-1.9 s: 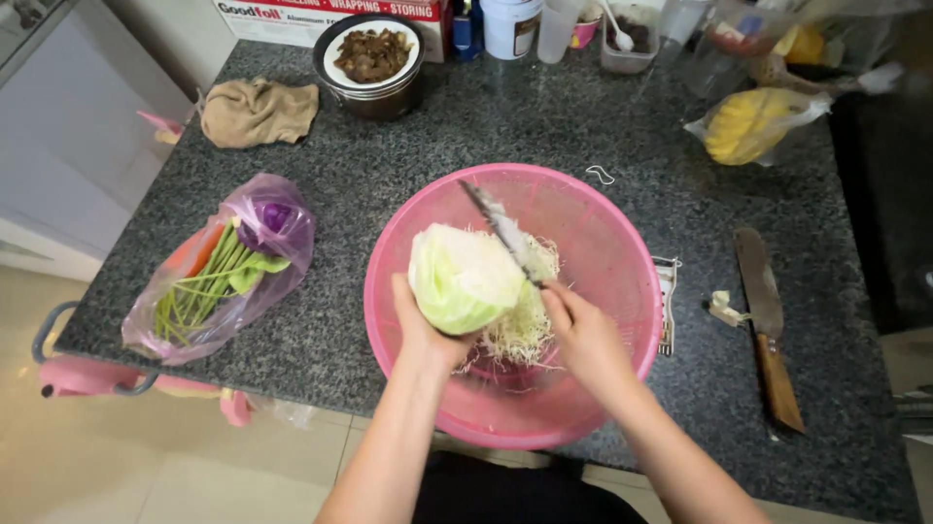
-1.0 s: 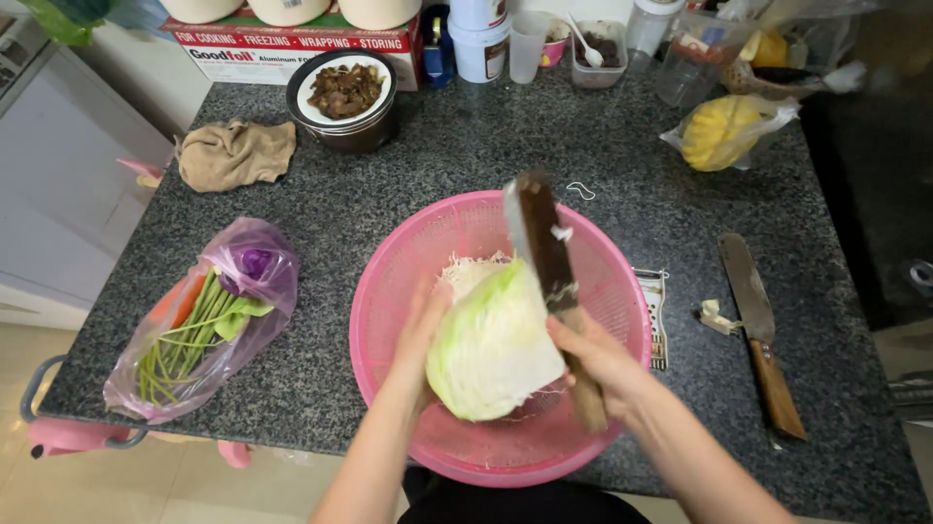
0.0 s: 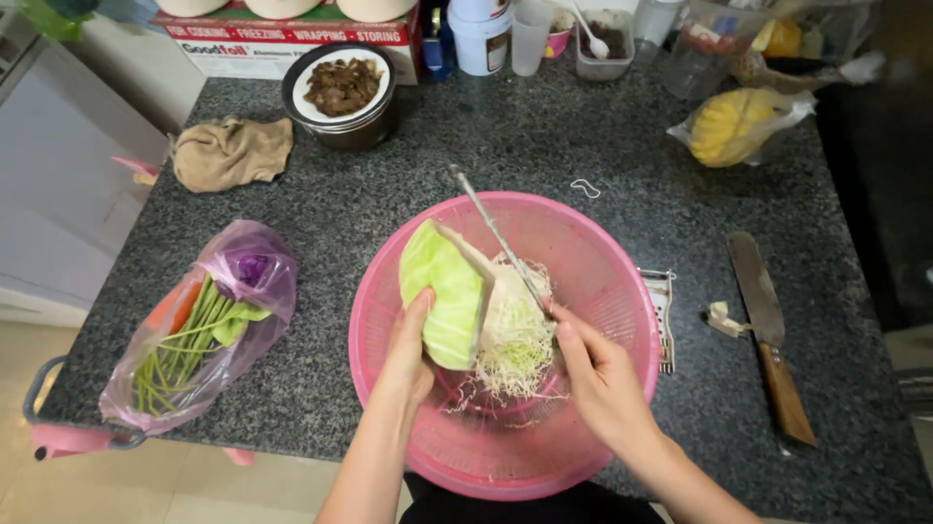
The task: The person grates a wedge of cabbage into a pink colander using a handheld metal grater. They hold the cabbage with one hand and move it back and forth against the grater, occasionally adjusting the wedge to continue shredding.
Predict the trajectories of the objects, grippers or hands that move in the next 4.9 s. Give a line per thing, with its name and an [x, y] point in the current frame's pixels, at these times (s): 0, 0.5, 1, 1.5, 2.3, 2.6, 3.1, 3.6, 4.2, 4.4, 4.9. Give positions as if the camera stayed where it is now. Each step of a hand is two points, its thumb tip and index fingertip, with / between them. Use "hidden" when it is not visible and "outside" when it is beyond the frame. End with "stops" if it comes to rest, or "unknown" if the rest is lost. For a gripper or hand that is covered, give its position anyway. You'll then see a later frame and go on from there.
green cabbage wedge: [445, 293] [469, 299] [463, 301] [441, 309] [448, 311] [441, 311] [463, 317] [451, 318] [483, 338] [492, 341] [462, 296]
wooden-handled slicing knife: [506, 247] [495, 251] [493, 255] [471, 278] [463, 256] [465, 267] [478, 251] [503, 245] [519, 258] [526, 246] [511, 226]
left hand: [430, 296]/[433, 282] [472, 306]/[425, 274] [464, 296]/[424, 277] [443, 305]/[419, 286] [442, 312]/[420, 294] [433, 310]/[420, 295] [449, 322]/[439, 298] [426, 335]/[445, 311] [424, 318]/[490, 313] [465, 328]/[536, 358] [404, 264]/[452, 281]
right hand: [563, 329]/[544, 302] [541, 318]/[528, 295] [546, 321]/[526, 312] [529, 354]/[517, 331] [514, 317]/[503, 304] [518, 333]/[508, 318] [523, 302]/[512, 293] [542, 302]/[526, 289] [535, 316]/[523, 326] [538, 312]/[529, 311] [541, 305]/[544, 268]

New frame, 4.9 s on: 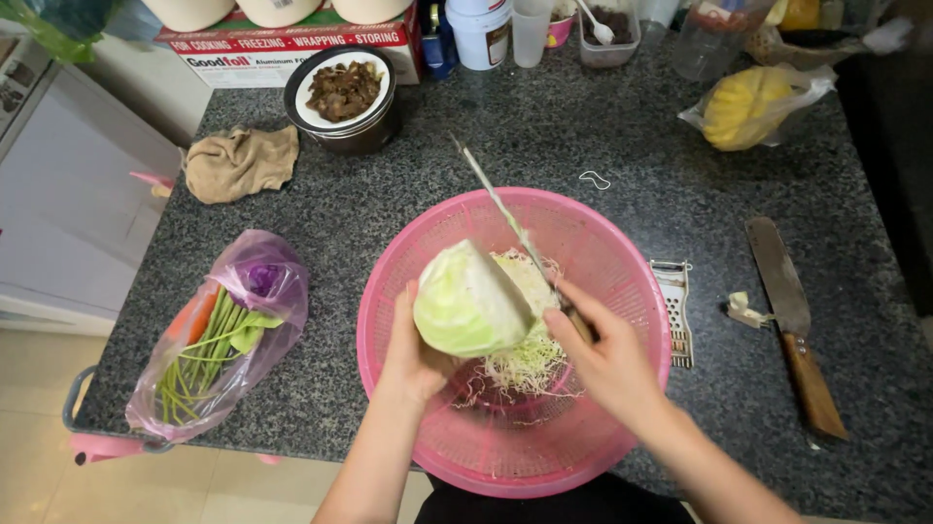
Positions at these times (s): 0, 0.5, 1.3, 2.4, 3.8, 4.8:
green cabbage wedge: [469, 301] [451, 293] [461, 289] [458, 307] [447, 300] [444, 300]
wooden-handled slicing knife: [515, 230] [477, 272] [506, 256] [465, 313] [481, 283] [477, 281]
left hand: [409, 272]/[460, 286] [406, 280]/[447, 270] [444, 276]/[388, 283] [401, 283]/[461, 276] [404, 279]/[446, 270] [403, 284]/[442, 272]
right hand: [548, 310]/[551, 271] [537, 364]/[527, 328] [552, 325]/[543, 301] [529, 398]/[521, 354] [528, 348]/[523, 322] [526, 346]/[521, 322]

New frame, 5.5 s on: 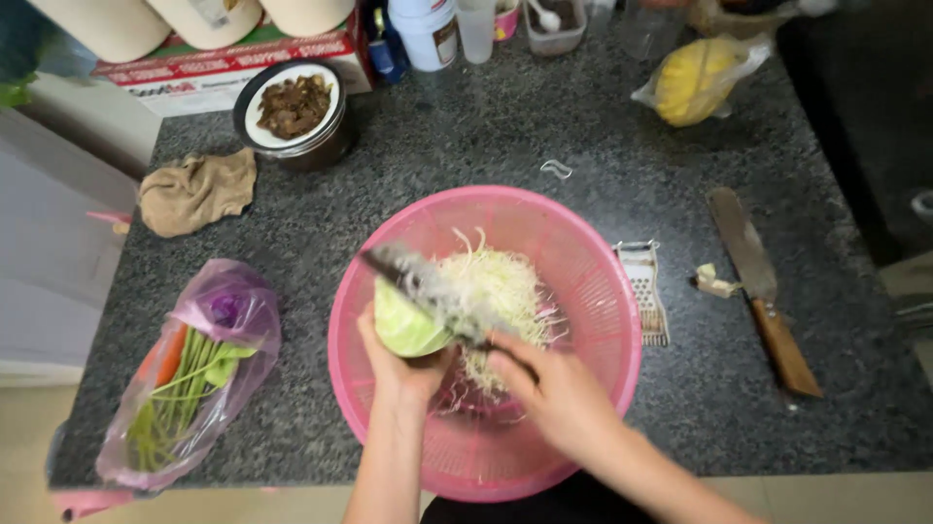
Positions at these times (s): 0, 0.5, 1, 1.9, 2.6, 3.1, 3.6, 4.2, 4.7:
green cabbage wedge: [411, 316] [439, 330] [448, 346] [423, 348] [407, 289] [433, 322] [412, 313] [435, 326] [413, 334]
wooden-handled slicing knife: [434, 297] [475, 258] [487, 258] [435, 312] [434, 327] [439, 299] [431, 324] [436, 301] [488, 299]
left hand: [374, 296]/[411, 288] [365, 310]/[411, 289] [370, 326]/[439, 307] [383, 320]/[433, 305] [363, 286]/[413, 274] [397, 306]/[430, 297] [371, 307]/[425, 301] [403, 304]/[435, 299] [370, 328]/[408, 319]
right hand: [495, 361]/[488, 341] [516, 310]/[509, 312] [494, 346]/[503, 299] [496, 378]/[485, 336] [508, 414]/[500, 363] [500, 365]/[494, 337] [490, 395]/[483, 361] [494, 353]/[487, 337] [518, 350]/[520, 326]

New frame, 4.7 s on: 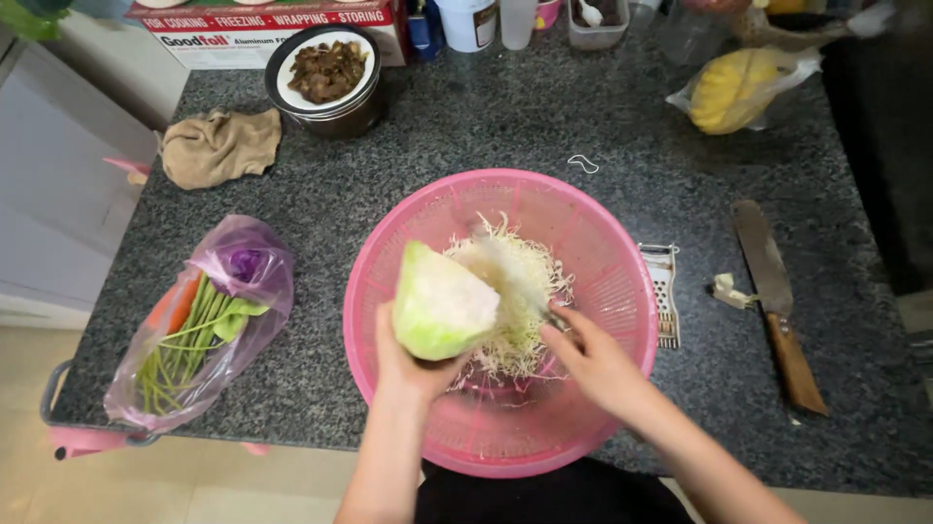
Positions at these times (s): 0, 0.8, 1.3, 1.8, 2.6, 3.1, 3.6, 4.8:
green cabbage wedge: [440, 303] [429, 297] [441, 307] [441, 307] [434, 301] [436, 303] [464, 335] [433, 327]
wooden-handled slicing knife: [518, 277] [478, 281] [435, 268] [447, 266] [443, 270] [442, 261] [495, 264] [451, 359]
left hand: [400, 290]/[435, 288] [394, 280]/[431, 274] [406, 273]/[442, 275] [411, 275]/[448, 285] [396, 282]/[442, 273] [407, 286]/[442, 267] [409, 334]/[447, 303] [382, 332]/[415, 309]
right hand: [543, 329]/[545, 308] [532, 372]/[526, 320] [498, 329]/[490, 308] [503, 321]/[494, 306] [492, 339]/[485, 313] [492, 314]/[486, 294] [551, 307]/[534, 302] [539, 429]/[515, 384]

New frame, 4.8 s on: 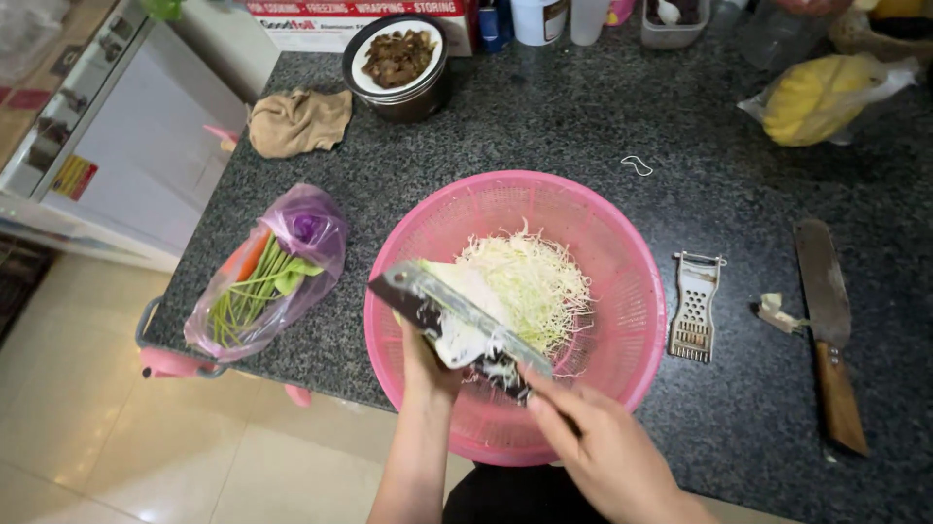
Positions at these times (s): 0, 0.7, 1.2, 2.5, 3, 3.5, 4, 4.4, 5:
green cabbage wedge: [455, 303] [454, 318] [464, 318] [458, 313] [456, 283] [467, 316] [461, 315] [462, 310] [383, 314]
wooden-handled slicing knife: [464, 330] [460, 271] [466, 270] [463, 289] [463, 317] [482, 278] [466, 277] [497, 256] [525, 305]
left hand: [407, 300]/[441, 286] [434, 298]/[439, 284] [440, 296]/[454, 284] [418, 276]/[460, 271] [413, 288]/[448, 281] [432, 294]/[457, 284] [432, 288]/[461, 282] [405, 282]/[451, 281] [340, 304]/[392, 283]
right hand: [535, 405]/[520, 362] [505, 335]/[495, 312] [515, 333]/[506, 311] [517, 351]/[511, 324] [515, 394]/[506, 362] [523, 339]/[521, 318] [512, 335]/[508, 315] [535, 301]/[533, 296] [555, 364]/[547, 364]

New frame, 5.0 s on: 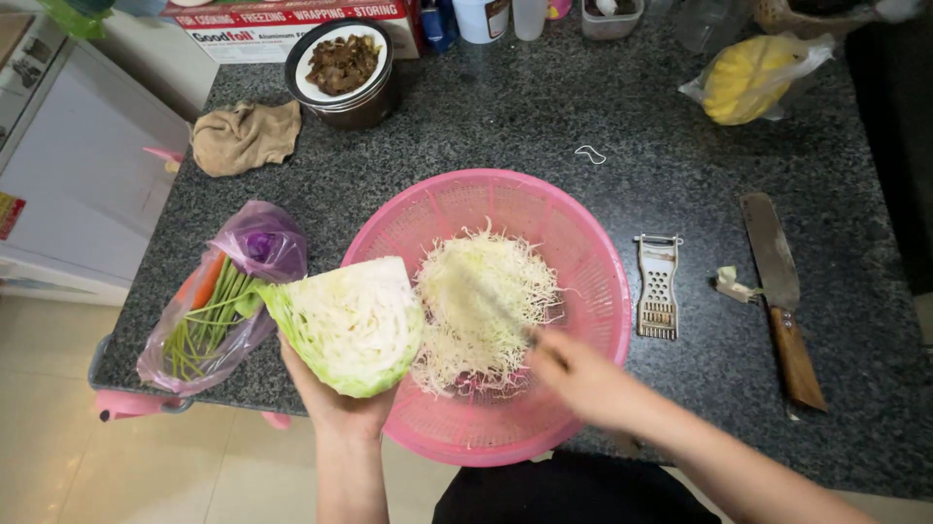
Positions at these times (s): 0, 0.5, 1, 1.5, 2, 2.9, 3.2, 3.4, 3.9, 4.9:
green cabbage wedge: [347, 326] [387, 311] [412, 313] [400, 296] [404, 314] [417, 296] [416, 297] [396, 277] [396, 299] [393, 272]
wooden-handled slicing knife: [493, 301] [511, 284] [435, 303] [439, 320] [432, 306] [452, 274] [440, 273] [416, 314] [428, 289] [384, 347]
left hand: [299, 321]/[354, 293] [319, 310]/[373, 277] [379, 290]/[419, 286] [349, 283]/[403, 279] [368, 293]/[404, 287] [376, 280]/[419, 277] [376, 276]/[418, 286] [365, 282]/[408, 279] [358, 281]/[401, 268] [346, 276]/[386, 271]
right hand: [528, 358]/[520, 358] [549, 376]/[542, 326] [510, 366]/[496, 336] [518, 392]/[502, 358] [500, 375]/[488, 348] [506, 329]/[502, 320] [494, 327]/[492, 326] [483, 381]/[473, 353] [491, 356]/[484, 329] [468, 408]/[453, 375]

